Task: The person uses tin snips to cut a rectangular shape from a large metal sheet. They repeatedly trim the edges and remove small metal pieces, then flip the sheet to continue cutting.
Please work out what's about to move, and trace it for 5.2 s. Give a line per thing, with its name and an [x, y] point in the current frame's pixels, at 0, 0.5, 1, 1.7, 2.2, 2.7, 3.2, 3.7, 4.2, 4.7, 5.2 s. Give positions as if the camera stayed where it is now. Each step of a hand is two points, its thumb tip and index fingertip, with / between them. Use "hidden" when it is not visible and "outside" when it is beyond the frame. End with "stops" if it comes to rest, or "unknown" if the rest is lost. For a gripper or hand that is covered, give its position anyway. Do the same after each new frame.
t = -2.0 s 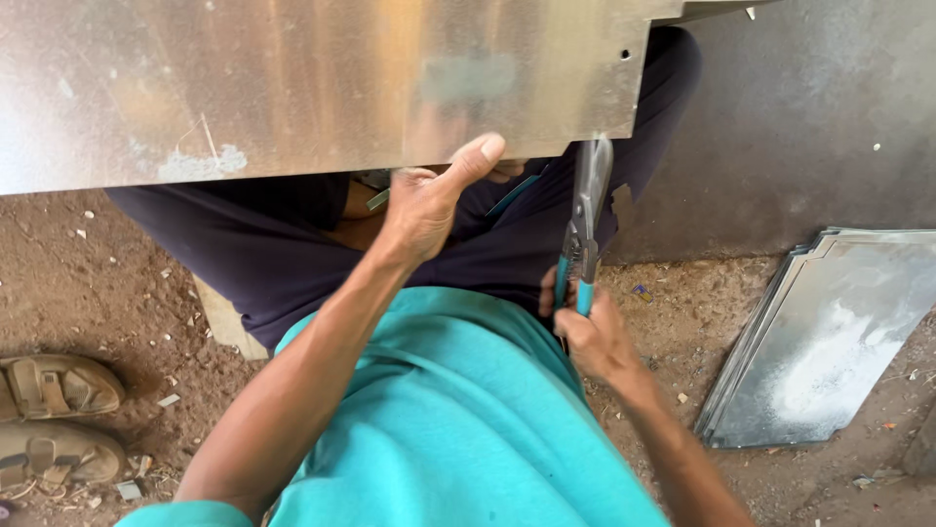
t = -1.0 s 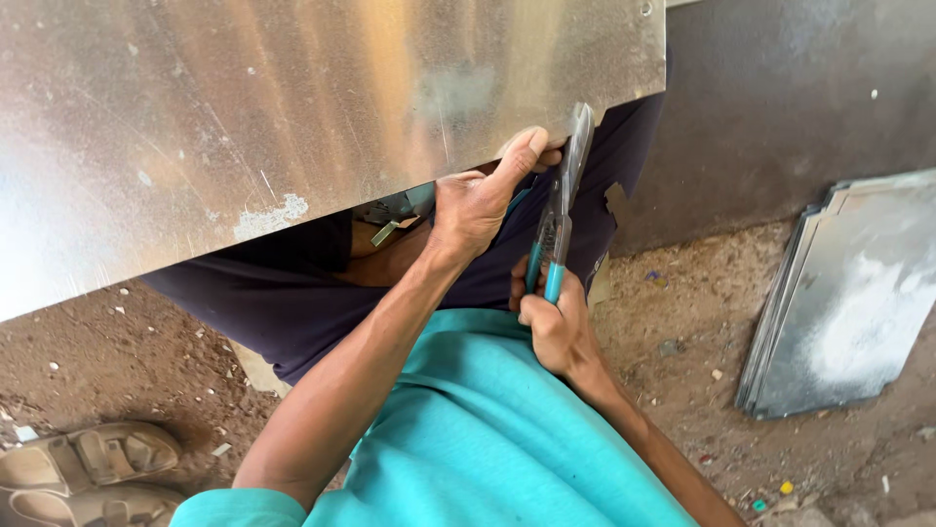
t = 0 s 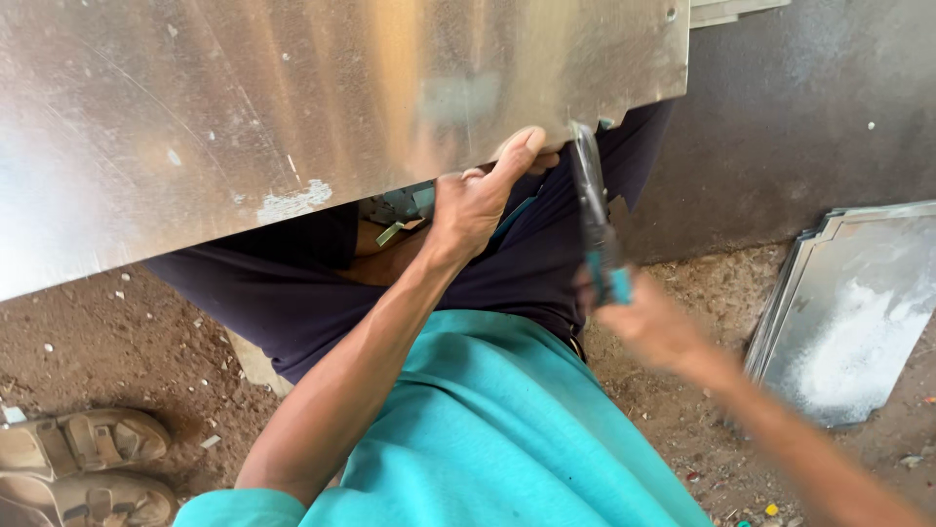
large shiny metal sheet: [322, 110] [305, 93] [328, 79] [311, 74] [329, 83] [298, 102] [319, 120] [293, 128] [342, 87] [301, 94] [149, 191]
tin snips with teal handles: [597, 222] [582, 215] [606, 254] [599, 240] [574, 245] [550, 174] [561, 195] [551, 191] [619, 229] [572, 176] [515, 216]
left hand: [526, 152]/[532, 141] [544, 139]/[542, 130] [625, 135]/[610, 119] [589, 197]/[569, 136] [367, 168]/[382, 162] [388, 157]/[419, 152] [456, 137]/[480, 126] [494, 117]/[519, 109] [567, 107]/[544, 91] [460, 208]/[435, 148] [129, 328]/[143, 312]
right hand: [595, 313]/[580, 288] [579, 287]/[580, 278] [583, 314]/[575, 310] [586, 305]/[579, 299] [604, 304]/[588, 297] [601, 249]/[586, 234] [550, 283]/[533, 256] [528, 260]/[537, 251] [598, 300]/[589, 293] [574, 256]/[572, 251] [534, 286]/[525, 287]

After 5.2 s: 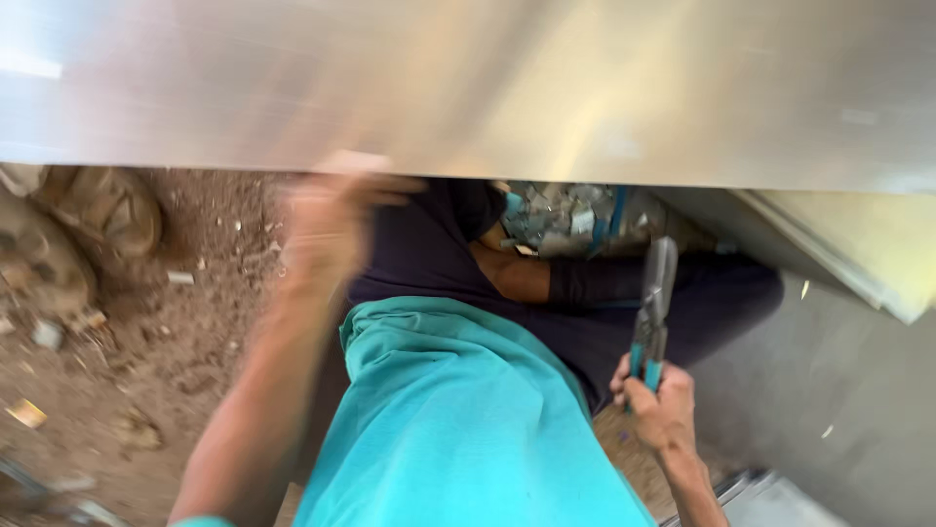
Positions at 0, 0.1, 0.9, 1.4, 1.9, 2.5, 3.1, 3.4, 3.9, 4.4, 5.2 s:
large shiny metal sheet: [468, 88] [518, 93] [477, 100] [442, 107] [556, 107] [585, 119] [569, 146] [637, 177] [641, 180] [647, 158] [656, 155]
tin snips with teal handles: [652, 316] [614, 302] [573, 235] [582, 258] [683, 266] [600, 361] [600, 361] [600, 361] [600, 361] [600, 361] [588, 358]
small dark metal marking gauge: hidden hidden hidden hidden hidden [693, 367] [775, 357] [732, 282] [769, 274] [766, 267] [692, 316]
left hand: [365, 161]/[378, 158] [456, 172]/[462, 164] [451, 165]/[471, 166] [577, 187]/[581, 181] [654, 180]/[650, 198] [676, 268]/[687, 221] [513, 222]/[491, 227] [637, 263]/[619, 286] [637, 277]/[612, 289] [648, 269]/[634, 270] [655, 270]/[645, 260]
right hand: [626, 374]/[615, 369] [611, 363]/[600, 359] [611, 297]/[611, 298] [543, 335]/[539, 326] [694, 344]/[707, 332] [703, 372]/[708, 367] [763, 350]/[783, 349] [748, 302]/[765, 295] [775, 315]/[765, 298] [785, 307]/[791, 290] [651, 379]/[646, 351]

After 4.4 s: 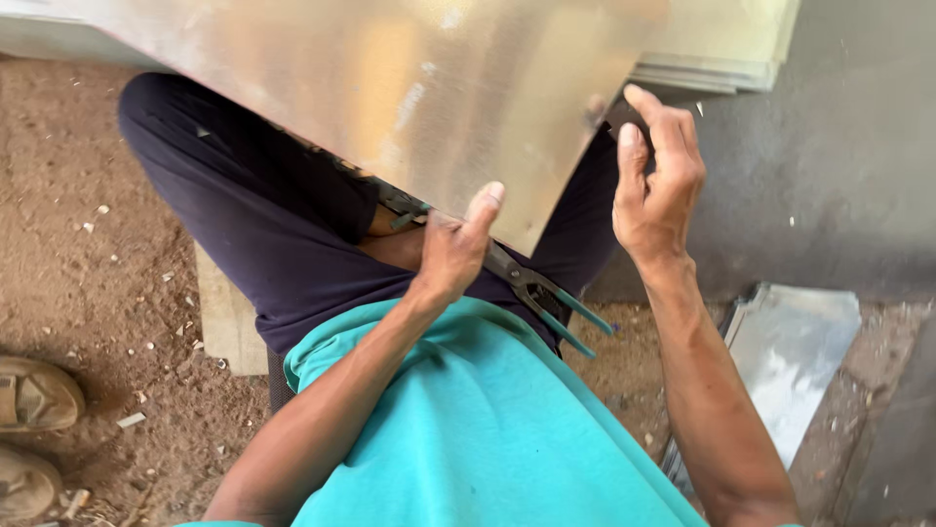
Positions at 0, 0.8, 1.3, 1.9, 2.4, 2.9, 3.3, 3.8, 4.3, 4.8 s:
large shiny metal sheet: [431, 88] [428, 83] [426, 86] [473, 102] [452, 104] [405, 64] [340, 79] [345, 79] [371, 80] [358, 58]
tin snips with teal handles: [534, 287] [530, 290] [550, 318] [581, 284] [577, 274] [558, 270] [499, 238] [488, 231] [495, 220] [521, 231]
small dark metal marking gauge: [620, 114] [587, 201] [572, 242] stops
left hand: [500, 192]/[496, 197] [496, 195]/[489, 187] [539, 190]/[540, 189] [603, 199]/[600, 197] [603, 184]/[600, 184] [325, 179]/[323, 175] [328, 226]/[337, 223] [343, 230]/[347, 232] [384, 225]/[382, 227] [315, 207]/[293, 189]
right hand: [640, 151]/[638, 131] [563, 292]/[543, 270] [579, 363]/[584, 340] [584, 346]/[564, 314] [567, 336]/[555, 329] [559, 344]/[538, 323] [480, 315]/[462, 292] [472, 295]/[465, 289] [485, 264]/[484, 260] [513, 284]/[512, 280]

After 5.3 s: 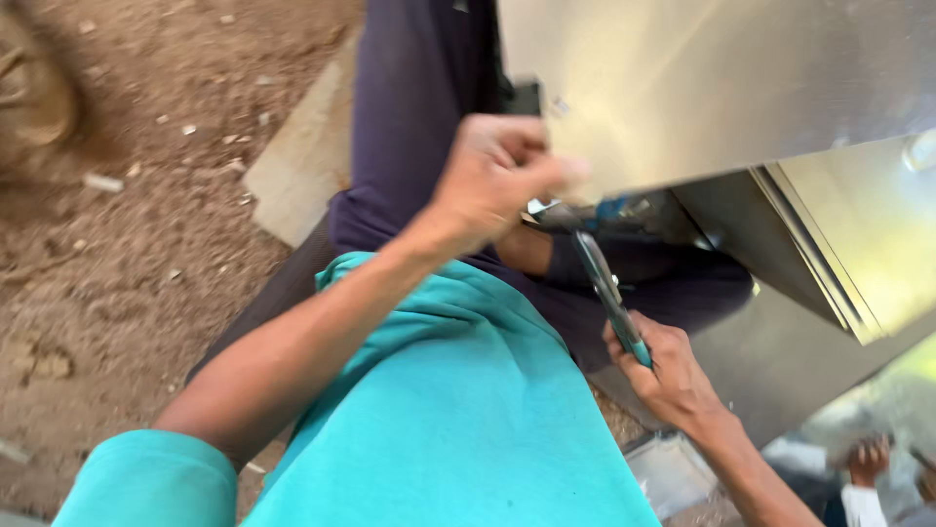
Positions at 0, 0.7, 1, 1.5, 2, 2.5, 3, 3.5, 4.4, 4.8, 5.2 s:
large shiny metal sheet: [702, 81] [643, 70] [667, 89] [719, 190] [730, 212] [708, 189] [682, 142] [663, 120] [794, 160] [843, 189] [908, 280]
tin snips with teal handles: [611, 297] [609, 209] [612, 209] [641, 356] [660, 349] [672, 320] [609, 267] [602, 270] [599, 349] [628, 374] [666, 408]
left hand: [580, 168]/[577, 171] [500, 147]/[507, 112] [524, 92]/[518, 99] [742, 315]/[732, 306] [745, 320]/[737, 311] [728, 287]/[719, 274] [609, 188]/[600, 185] [645, 187]/[628, 171] [635, 285]/[649, 279] outside outside
right hand: [627, 354]/[613, 335] [643, 281]/[632, 269] [656, 289]/[650, 282] [597, 401]/[601, 358] [619, 380]/[613, 352] [618, 342]/[609, 341] [607, 333]/[596, 314] [603, 332]/[593, 326] [590, 366]/[593, 339] [653, 257]/[622, 215] [687, 381]/[677, 374]

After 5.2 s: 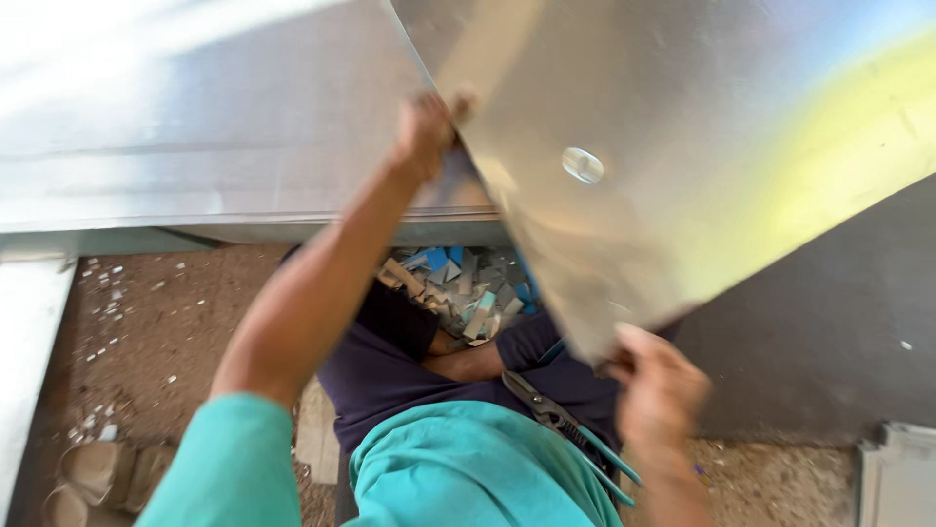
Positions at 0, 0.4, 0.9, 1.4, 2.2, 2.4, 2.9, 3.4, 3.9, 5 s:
large shiny metal sheet: [665, 139] [583, 214] [442, 177] [455, 209] [465, 223] [468, 227] [469, 230] [532, 210] [371, 258] [431, 257]
tin snips with teal handles: [559, 422] [559, 422] [559, 422] [559, 422] [559, 422] [559, 422] [559, 422] [517, 378] [474, 363] [517, 314]
small dark metal marking gauge: [635, 336] [635, 336] [635, 336] [658, 339] [705, 338] [676, 325] [631, 317] [582, 308] [538, 301] hidden
left hand: [452, 65]/[451, 85] [539, 346]/[538, 352] [421, 244]/[433, 254] [543, 272]/[610, 238] [565, 282]/[607, 253] [566, 285]/[609, 255] [558, 287]/[611, 256] [549, 263]/[560, 268] [370, 346]/[371, 329] [454, 308]/[466, 306]
right hand: [632, 339]/[626, 340] [777, 488]/[773, 483] [704, 240]/[699, 243] [644, 331]/[654, 323] [709, 337]/[702, 320] [667, 313]/[677, 302] [676, 329]/[686, 321] [578, 436]/[587, 419] [566, 413]/[553, 397] [561, 405]/[551, 380]

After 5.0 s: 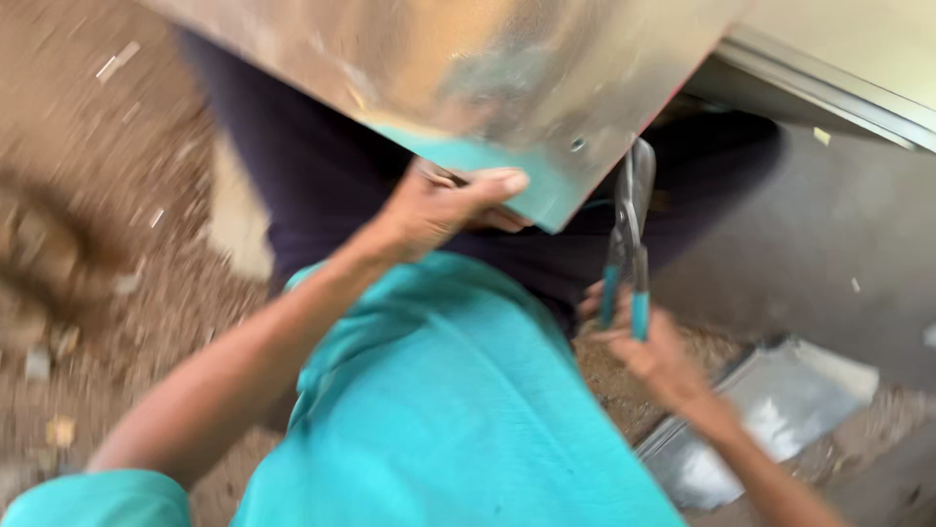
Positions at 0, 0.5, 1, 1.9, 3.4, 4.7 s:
large shiny metal sheet: [483, 81] [529, 94] [530, 81] [513, 43] outside [607, 66]
tin snips with teal handles: [629, 242] [651, 265] [634, 242] [684, 217] [760, 290] [689, 313]
left hand: [507, 184]/[513, 178] [649, 184]/[650, 174] [632, 179]/[626, 177] [615, 209]/[593, 202] [705, 166]/[695, 159] [658, 182]/[648, 179]
right hand: [607, 337]/[586, 291] [575, 333]/[572, 286] [556, 312]/[551, 293] [615, 278]/[611, 278] [657, 334]/[652, 292] [651, 363]/[633, 329]

